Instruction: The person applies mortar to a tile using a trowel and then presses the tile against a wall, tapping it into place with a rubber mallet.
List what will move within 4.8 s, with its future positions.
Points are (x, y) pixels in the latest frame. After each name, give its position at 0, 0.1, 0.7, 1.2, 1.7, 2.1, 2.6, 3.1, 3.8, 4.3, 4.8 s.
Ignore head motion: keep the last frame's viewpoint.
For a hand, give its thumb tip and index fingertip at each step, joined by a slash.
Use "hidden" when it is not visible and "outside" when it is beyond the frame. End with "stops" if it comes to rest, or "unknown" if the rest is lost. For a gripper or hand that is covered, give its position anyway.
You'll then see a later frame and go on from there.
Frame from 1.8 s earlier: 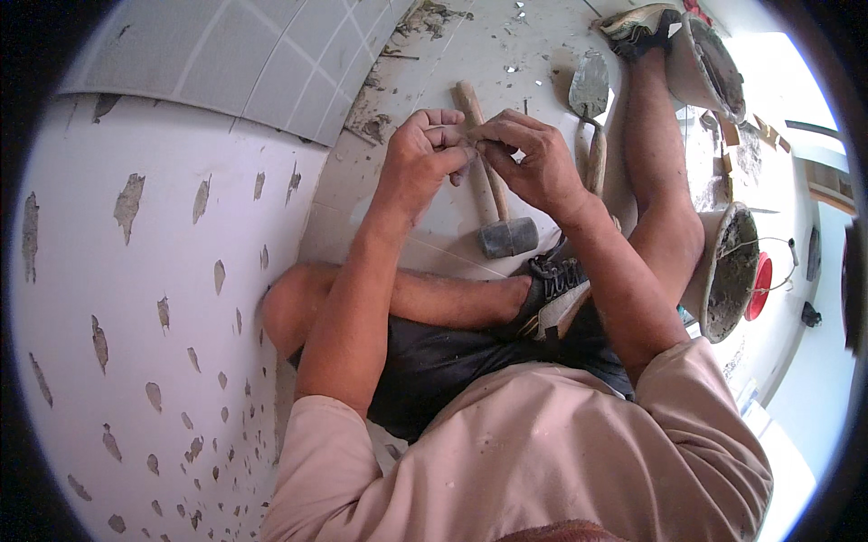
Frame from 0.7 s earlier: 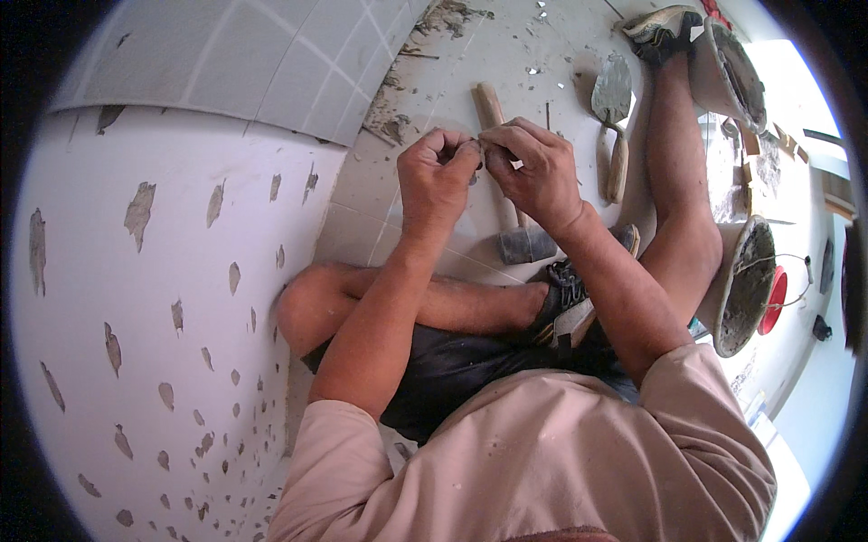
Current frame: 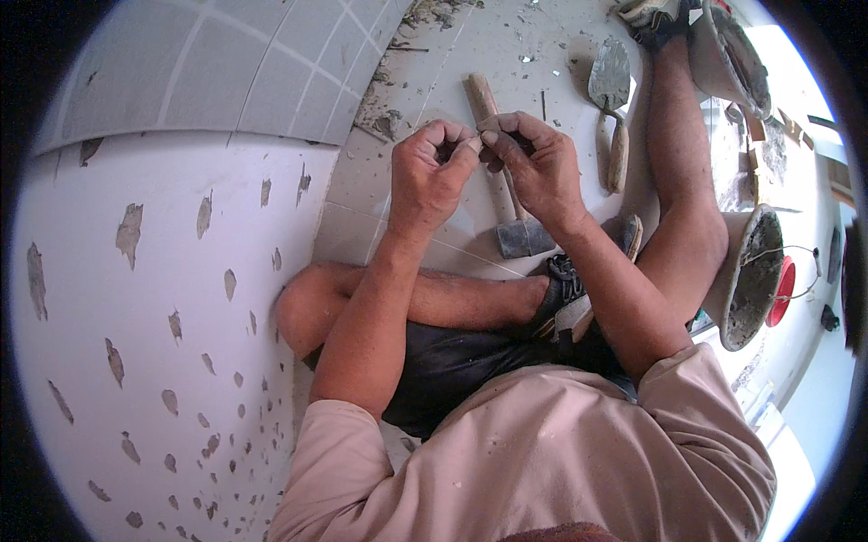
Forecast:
thin wooden spacer sliver: (477, 135) (477, 137) (473, 126) (416, 37) outside outside outside outside hidden hidden hidden
left hand: (475, 141)/(475, 145) (473, 139)/(474, 143) (464, 139)/(461, 141) (325, 103)/(332, 106) outside outside outside outside outside outside (360, 126)/(345, 143)
right hand: (487, 137)/(482, 132) (486, 138)/(480, 133) (483, 116)/(474, 125) (446, 29)/(440, 37) outside outside outside outside outside outside (375, 173)/(381, 173)

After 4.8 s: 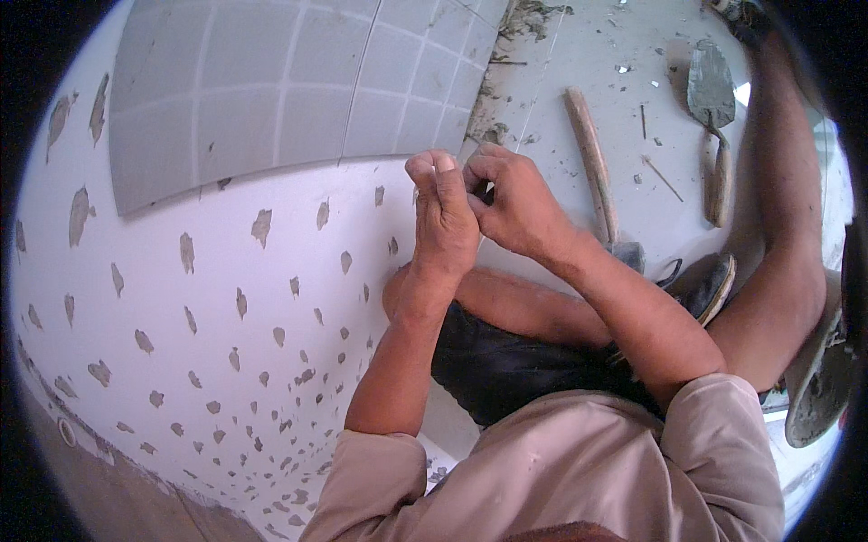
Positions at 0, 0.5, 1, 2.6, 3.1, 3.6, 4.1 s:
rubber mallet with wooden handle: (601, 190) (601, 190) (601, 190) (604, 179) (668, 113) (573, 76) (535, 37)
left hand: (441, 154)/(442, 161) (342, 159)/(345, 162) (338, 155)/(342, 160) (341, 154)/(355, 167) (353, 154)/(354, 163) stops
right hand: (463, 191)/(471, 189) (365, 133)/(372, 134) (362, 131)/(374, 135) (609, 221)/(594, 184) (724, 190)/(691, 113) (648, 95)/(631, 90) (657, 68)/(621, 47)

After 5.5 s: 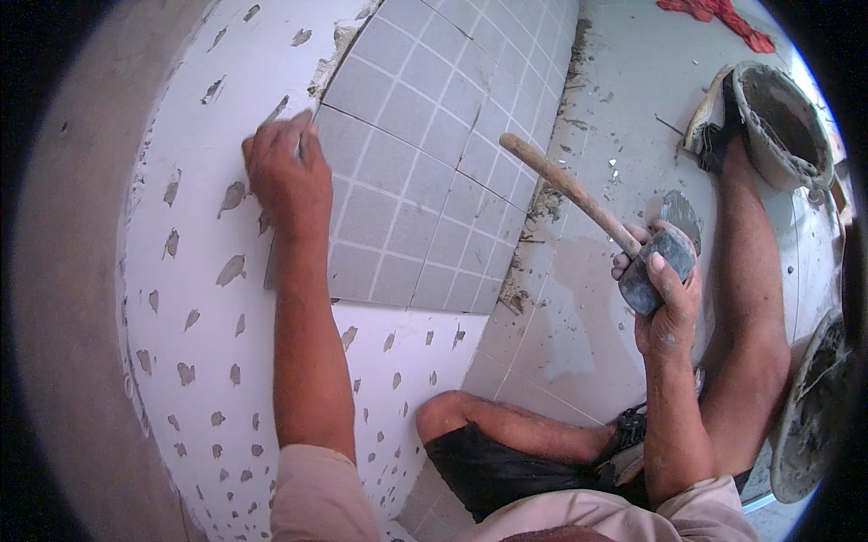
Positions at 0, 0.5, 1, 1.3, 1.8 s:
rubber mallet with wooden handle: (601, 217) (605, 223) (584, 210) (582, 163) (605, 94)
left hand: (307, 132)/(305, 119) (308, 116)/(310, 101) (318, 104)/(308, 100) (316, 101)/(303, 99) (315, 100)/(302, 96)
right hand: (652, 256)/(656, 224) (643, 255)/(652, 228) (620, 240)/(629, 218) (616, 172)/(622, 163) (604, 38)/(601, 50)

